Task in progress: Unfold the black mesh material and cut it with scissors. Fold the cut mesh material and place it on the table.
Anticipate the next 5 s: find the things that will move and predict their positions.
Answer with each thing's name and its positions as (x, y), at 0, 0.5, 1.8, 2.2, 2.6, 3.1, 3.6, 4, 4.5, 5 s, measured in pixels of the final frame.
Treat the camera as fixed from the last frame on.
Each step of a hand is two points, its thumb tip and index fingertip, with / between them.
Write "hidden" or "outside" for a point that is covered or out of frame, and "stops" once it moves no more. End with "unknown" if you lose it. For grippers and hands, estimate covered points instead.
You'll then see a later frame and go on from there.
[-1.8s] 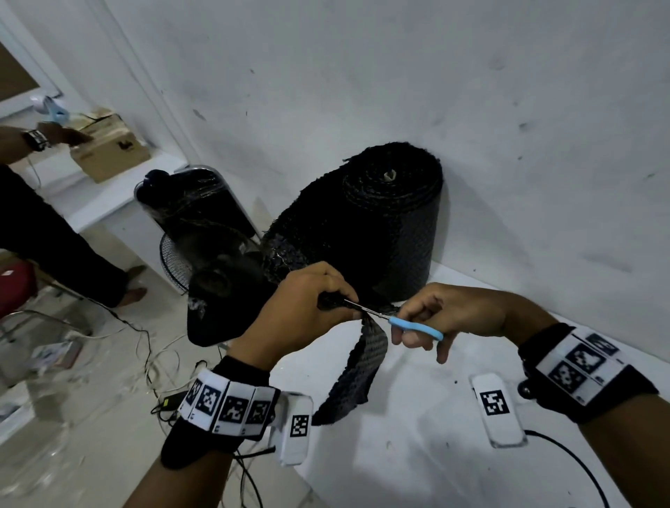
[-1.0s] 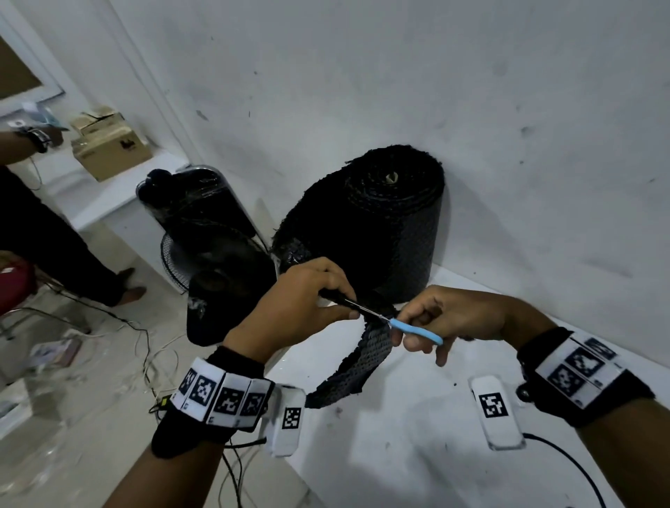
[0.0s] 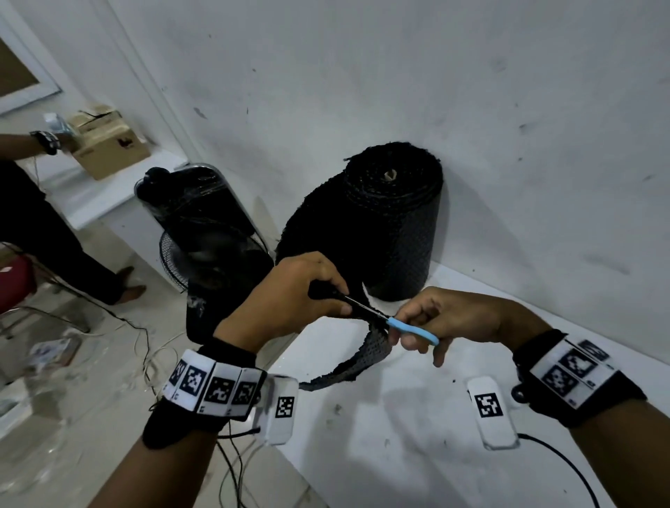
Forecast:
blue-handled scissors: (396, 323) (388, 320) (387, 319) (395, 313) (390, 300) (418, 317) (375, 399) (367, 398) (351, 384) hidden
rectangular black mesh piece: hidden hidden hidden hidden (366, 355) (368, 400) (337, 411) (318, 399) (298, 404) (443, 418)
left hand: (349, 311)/(348, 294) (359, 318)/(358, 303) (365, 320)/(356, 304) (353, 307)/(345, 261) (359, 298)/(334, 248) (355, 345)/(358, 333) (306, 379)/(313, 379) (283, 360)/(297, 351) (298, 369)/(309, 352) (425, 329)/(419, 296)
right hand: (404, 345)/(391, 345) (393, 338)/(382, 338) (393, 338)/(378, 338) (399, 331)/(384, 334) (392, 312)/(374, 321) (407, 335)/(418, 325) (373, 411)/(389, 403) (380, 403)/(379, 396) (353, 416)/(354, 400) (493, 397)/(490, 383)

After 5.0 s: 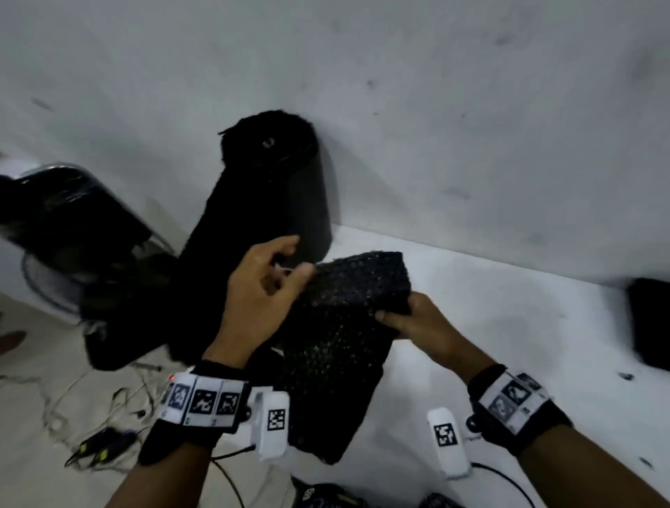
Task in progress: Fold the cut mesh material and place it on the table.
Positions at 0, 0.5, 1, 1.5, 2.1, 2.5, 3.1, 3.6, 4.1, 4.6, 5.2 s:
rectangular black mesh piece: (340, 340) (471, 323) (505, 343) (512, 319) (545, 325) outside outside outside outside outside outside
left hand: (306, 267)/(296, 240) (437, 301)/(437, 303) (447, 309)/(445, 269) (462, 267)/(459, 268) (489, 295)/(500, 265) (620, 350)/(630, 307) outside outside outside outside outside
right hand: (381, 315)/(378, 304) (541, 291)/(537, 280) (575, 320)/(582, 300) (577, 287)/(576, 284) (613, 340)/(622, 294) outside outside outside outside outside outside

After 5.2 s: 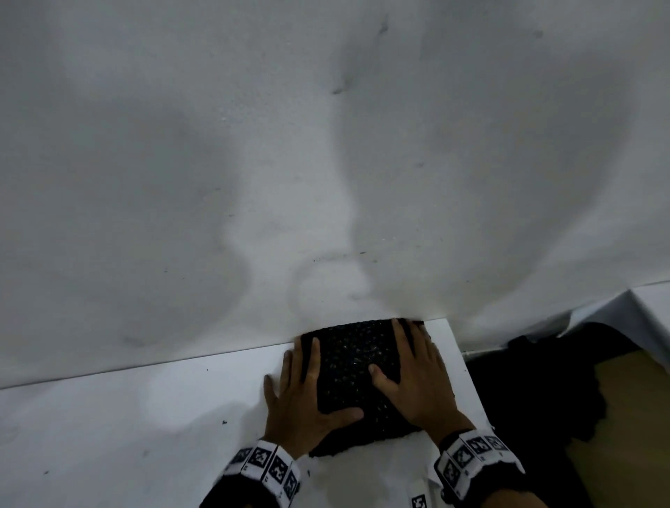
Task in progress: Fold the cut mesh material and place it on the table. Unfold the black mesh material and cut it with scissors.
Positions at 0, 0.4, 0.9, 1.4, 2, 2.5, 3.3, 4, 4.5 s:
left hand: (363, 412)/(310, 341) (366, 407)/(316, 336) (289, 391)/(277, 352) outside unknown
right hand: (372, 365)/(396, 319) (377, 363)/(402, 316) (335, 397)/(361, 347) outside outside unknown

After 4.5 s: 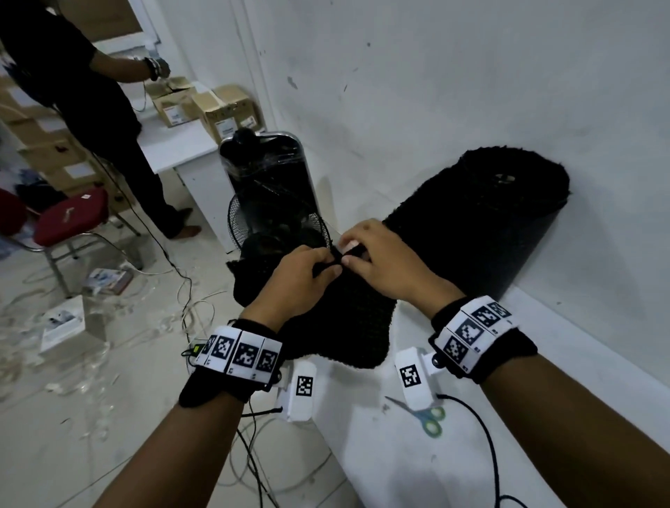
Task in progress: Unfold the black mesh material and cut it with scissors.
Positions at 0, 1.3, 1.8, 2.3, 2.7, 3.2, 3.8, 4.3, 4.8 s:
roll of black mesh: (487, 222) (479, 235) (484, 230) (485, 225) (484, 224) (484, 224) (485, 230) (487, 231) (487, 235)
left hand: (340, 267)/(336, 270) (315, 283)/(310, 272) (341, 285)/(343, 271) (364, 257)/(371, 222) (400, 281)/(407, 270) (373, 272)/(385, 244) (365, 319)/(369, 314) (360, 334)/(365, 321) (363, 330)/(370, 312)
right hand: (346, 257)/(342, 248) (473, 360)/(474, 340) (503, 335)/(503, 315) (507, 305)/(506, 306) (501, 322)/(497, 303) (454, 304)/(448, 304) (443, 398)/(439, 381) (422, 427)/(424, 417) (428, 436)/(417, 412)

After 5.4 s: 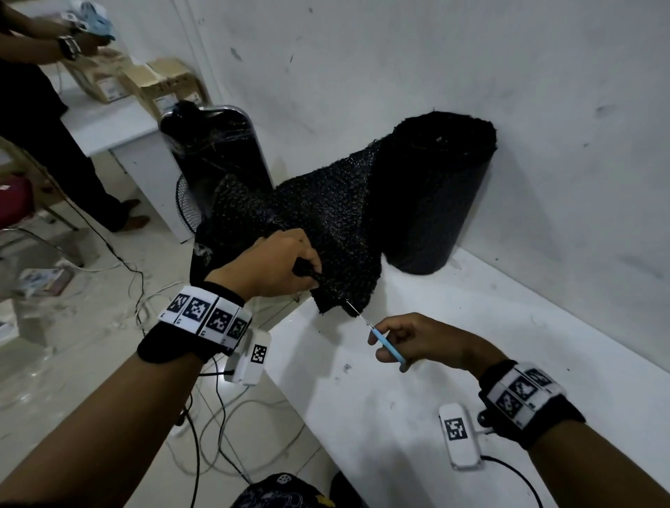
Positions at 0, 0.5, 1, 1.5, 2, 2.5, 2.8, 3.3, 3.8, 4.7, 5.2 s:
blue-handled scissors: (379, 336) (380, 331) (378, 327) (374, 319) (369, 305) (370, 298) (367, 293) (365, 291) (376, 285) (372, 271) (375, 274)
left hand: (316, 285)/(320, 274) (316, 283)/(320, 272) (319, 285)/(317, 274) (319, 284)/(325, 272) (328, 284)/(333, 270) (333, 280)/(337, 267) (336, 279)/(341, 266) (342, 282)/(347, 268) (337, 273)/(346, 259) (347, 270)/(353, 245) (349, 263)/(351, 251)
right hand: (377, 356)/(370, 345) (378, 349)/(371, 342) (377, 344)/(369, 336) (373, 337)/(366, 331) (371, 324)/(362, 319) (375, 319)/(365, 314) (371, 314)/(360, 309) (364, 309)/(355, 305) (377, 304)/(365, 303) (371, 291)/(362, 289) (373, 295)/(368, 291)

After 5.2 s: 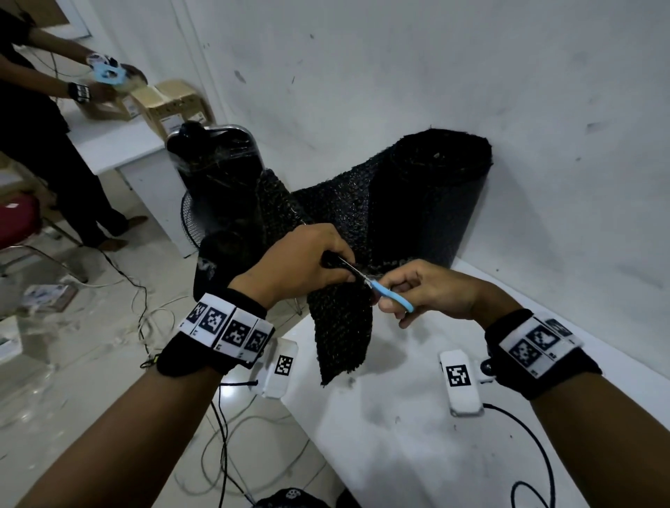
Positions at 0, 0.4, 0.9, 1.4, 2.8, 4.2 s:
blue-handled scissors: (379, 288) (379, 283) (385, 286) (380, 280) (387, 280) (385, 276)
right hand: (377, 308)/(372, 304) (377, 304)/(370, 301) (386, 304)/(377, 303) (380, 300)/(371, 299) (388, 295)/(375, 297) (387, 290)/(373, 293)

